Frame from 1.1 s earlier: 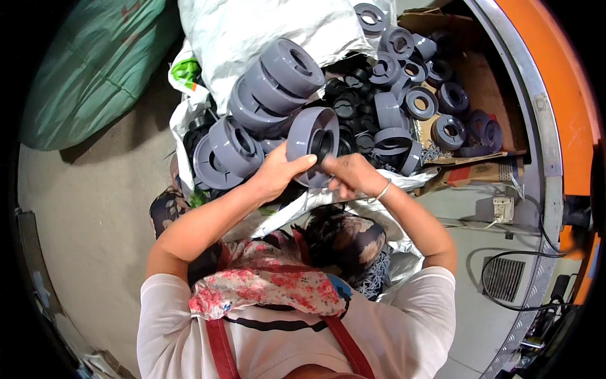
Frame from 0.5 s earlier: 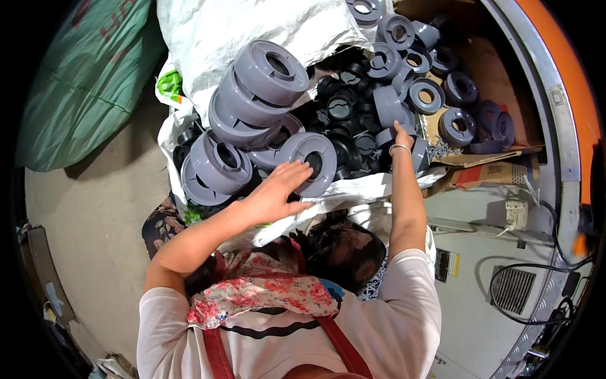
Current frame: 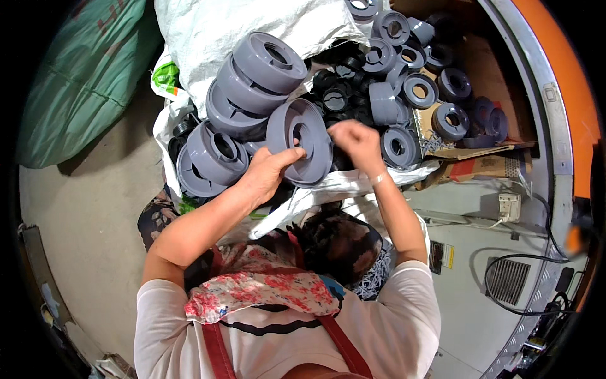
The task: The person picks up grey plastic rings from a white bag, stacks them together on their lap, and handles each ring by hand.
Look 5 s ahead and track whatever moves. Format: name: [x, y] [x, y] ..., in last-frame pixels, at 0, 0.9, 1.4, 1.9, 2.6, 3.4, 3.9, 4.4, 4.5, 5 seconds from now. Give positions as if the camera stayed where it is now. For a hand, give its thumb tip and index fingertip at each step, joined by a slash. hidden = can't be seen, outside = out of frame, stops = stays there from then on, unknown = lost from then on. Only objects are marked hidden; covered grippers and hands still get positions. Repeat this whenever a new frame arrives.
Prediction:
grey plastic ring: [299, 141] [298, 166] [305, 156] [323, 155] [321, 164] stops
grey plastic ring: [382, 103] [382, 103] [382, 103] [384, 98] [306, 136] [300, 142] [312, 163] [325, 154] [329, 149] [334, 159]
grey plastic ring: [400, 109] [400, 109] [400, 109] [386, 113] [360, 120] [376, 146] [376, 146] [376, 146] [376, 146] [381, 122]
black plastic cap: hidden hidden hidden hidden hidden [342, 91] [329, 164] [337, 157] [338, 158] [341, 163]
left hand: [301, 148]/[305, 144] [296, 155]/[305, 150] [312, 174]/[313, 147] [313, 194]/[326, 160] [305, 141]/[311, 137] [296, 147]/[304, 148] [308, 156]/[320, 149] [327, 185]/[322, 150] [328, 192]/[322, 138] [341, 188]/[349, 157]
right hand: [335, 142]/[338, 129] [319, 181]/[317, 137] [318, 173]/[330, 151] [378, 105]/[407, 98] [363, 157]/[370, 148] [337, 103]/[356, 84] [335, 180]/[326, 141] [344, 160]/[341, 172] [357, 143]/[348, 164] [394, 141]/[392, 144]

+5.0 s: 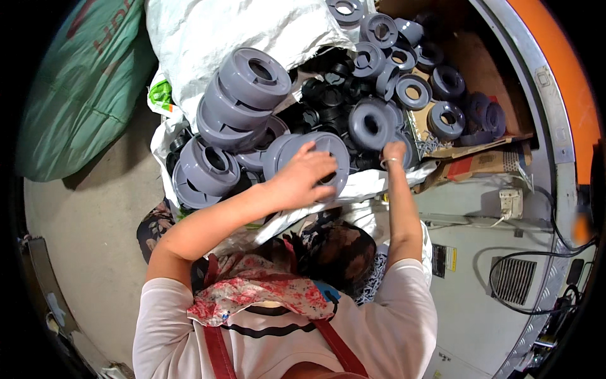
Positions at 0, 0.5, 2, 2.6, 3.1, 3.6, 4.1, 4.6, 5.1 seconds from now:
grey plastic ring: [317, 165] [318, 158] [318, 158] [318, 158] [318, 158] [324, 151] hidden hidden hidden
grey plastic ring: [372, 124] [296, 112] [289, 166] [292, 178] [351, 176] [343, 146] hidden hidden hidden
stack of grey plastic rings: [242, 98] [242, 98] [242, 98] [242, 98] [242, 98] [242, 98] [242, 98] [242, 98] [229, 104]
black plastic cap: hidden [357, 134] [310, 161] [311, 172] [337, 170] hidden hidden hidden hidden
left hand: [329, 194]/[334, 162] [303, 131]/[301, 122] [281, 167]/[290, 155] [290, 186]/[299, 164] [300, 214]/[306, 175] [305, 164]/[305, 163] unknown
right hand: [387, 142]/[385, 146] [355, 134]/[365, 127] [307, 183]/[316, 132] [309, 187]/[312, 157] [372, 168]/[351, 156] [360, 143]/[350, 140] unknown

